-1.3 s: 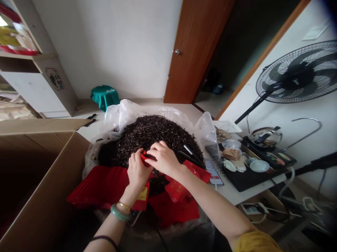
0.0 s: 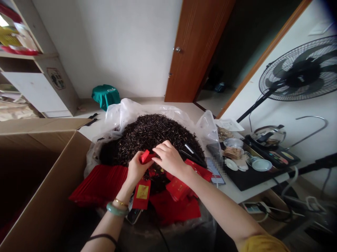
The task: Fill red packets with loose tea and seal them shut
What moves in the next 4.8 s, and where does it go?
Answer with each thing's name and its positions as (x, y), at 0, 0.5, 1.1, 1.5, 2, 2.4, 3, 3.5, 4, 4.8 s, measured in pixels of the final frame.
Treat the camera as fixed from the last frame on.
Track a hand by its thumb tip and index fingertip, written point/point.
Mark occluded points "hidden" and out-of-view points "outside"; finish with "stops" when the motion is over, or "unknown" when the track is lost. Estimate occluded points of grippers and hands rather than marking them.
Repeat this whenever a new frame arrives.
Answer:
red packet with gold label: (146, 157) (145, 162) (156, 162) (154, 162) (151, 160) (152, 169) (152, 172) (156, 168) (156, 166) (155, 164)
left hand: (153, 160)/(147, 157) (155, 164)/(150, 164) (159, 173)/(159, 165) (161, 168)/(157, 163) (159, 163)/(155, 158) (152, 156)/(151, 157) (156, 160)/(154, 155) (163, 177)/(159, 161) (161, 175)/(157, 162) (161, 171)/(156, 160)
right hand: (153, 157)/(152, 154) (150, 158)/(151, 161) (165, 158)/(157, 163) (155, 154)/(150, 157) (152, 156)/(152, 152) (153, 157)/(154, 156) (154, 156)/(155, 157) (163, 164)/(155, 164) (163, 162)/(156, 163) (158, 156)/(155, 155)

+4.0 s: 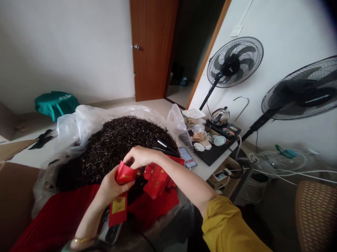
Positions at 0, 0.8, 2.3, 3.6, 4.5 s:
red packet with gold label: (126, 174) (124, 173) (123, 177) (125, 182) (126, 184)
black handheld heat sealer: (166, 148) (166, 148) (166, 148) (163, 148) (127, 171)
left hand: (134, 181)/(129, 169) (133, 177)/(126, 168) (130, 173)/(129, 166) (135, 176)/(134, 172) (137, 181)/(135, 174)
right hand: (132, 168)/(125, 171) (126, 163)/(122, 163) (124, 162)/(125, 159) (164, 155)/(163, 146) (129, 178)/(130, 167)

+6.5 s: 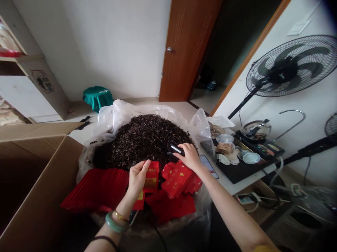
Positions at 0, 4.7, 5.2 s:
red packet with gold label: (151, 176) (151, 185) (136, 194)
right hand: (173, 154)/(176, 149) (165, 160)/(163, 161) (154, 159)/(150, 162)

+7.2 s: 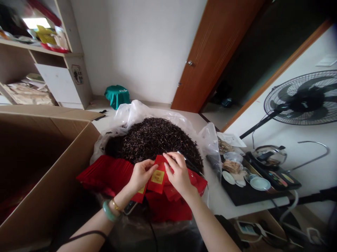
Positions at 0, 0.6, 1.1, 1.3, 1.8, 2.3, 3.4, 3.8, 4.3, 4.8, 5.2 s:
red packet with gold label: (158, 175) (160, 173) (162, 178) (164, 177) (164, 178) (154, 168) (145, 157) (145, 156) (147, 159) (150, 160) (150, 161)
pinch of dark tea leaves: hidden hidden hidden hidden hidden hidden hidden (163, 139) (156, 148) (158, 152) (155, 153)
left hand: (159, 165)/(158, 169) (157, 168)/(160, 168) (157, 169)/(159, 171) (158, 174)/(167, 166) (161, 177)/(165, 167) (152, 170)/(155, 160) (148, 161)/(145, 151) (148, 161)/(144, 150) (151, 163)/(146, 152) (154, 165)/(148, 153) (154, 165)/(149, 152)
right hand: (167, 164)/(162, 154) (164, 169)/(166, 176) (153, 181)/(154, 182) (161, 168)/(155, 175) (165, 167)/(153, 172) (175, 149)/(161, 160) (156, 155)/(154, 149) (156, 141)/(158, 136) (152, 153)/(152, 146) (155, 155)/(153, 151) (157, 155)/(150, 148)

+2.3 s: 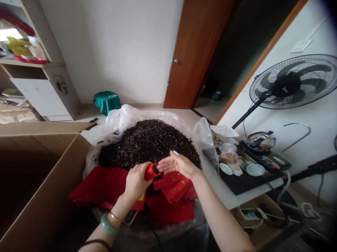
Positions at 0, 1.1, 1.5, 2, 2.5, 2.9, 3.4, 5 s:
red packet with gold label: (151, 172) (140, 163) (140, 162) (143, 164) stops
pinch of dark tea leaves: hidden hidden (155, 142) (149, 152) (152, 155) (150, 157) (149, 159) hidden
left hand: (149, 175)/(151, 164) (143, 166)/(139, 156) (143, 166)/(138, 156) (147, 167)/(141, 157) stops
right hand: (168, 150)/(156, 163) (152, 158)/(149, 152) (148, 145)/(151, 140) (145, 157)/(145, 150) (150, 159)/(147, 155) (151, 159)/(143, 153) (151, 160)/(146, 160) (147, 161)/(146, 160)

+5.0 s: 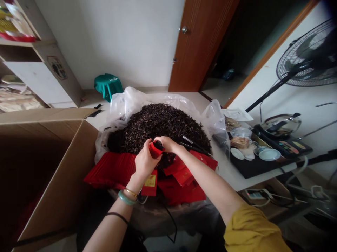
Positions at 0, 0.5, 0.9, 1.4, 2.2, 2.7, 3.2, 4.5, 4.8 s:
red packet with gold label: (155, 150) (154, 151) (155, 151) (155, 150) (154, 151) (154, 154) (161, 159) (162, 172) (164, 171)
left hand: (159, 154)/(152, 141) (159, 153)/(146, 137) (159, 154)/(145, 136) (159, 154)/(145, 136) (160, 154)/(145, 135) (158, 148)/(154, 148) (162, 151)/(158, 146) (168, 170)/(164, 169) (171, 166)/(167, 164)
right hand: (157, 147)/(155, 145) (160, 145)/(158, 139) (163, 144)/(158, 143) (162, 146)/(155, 142) (159, 150)/(155, 145) (160, 144)/(157, 143) (166, 150)/(165, 149) (161, 158)/(158, 159) (163, 155)/(165, 157)

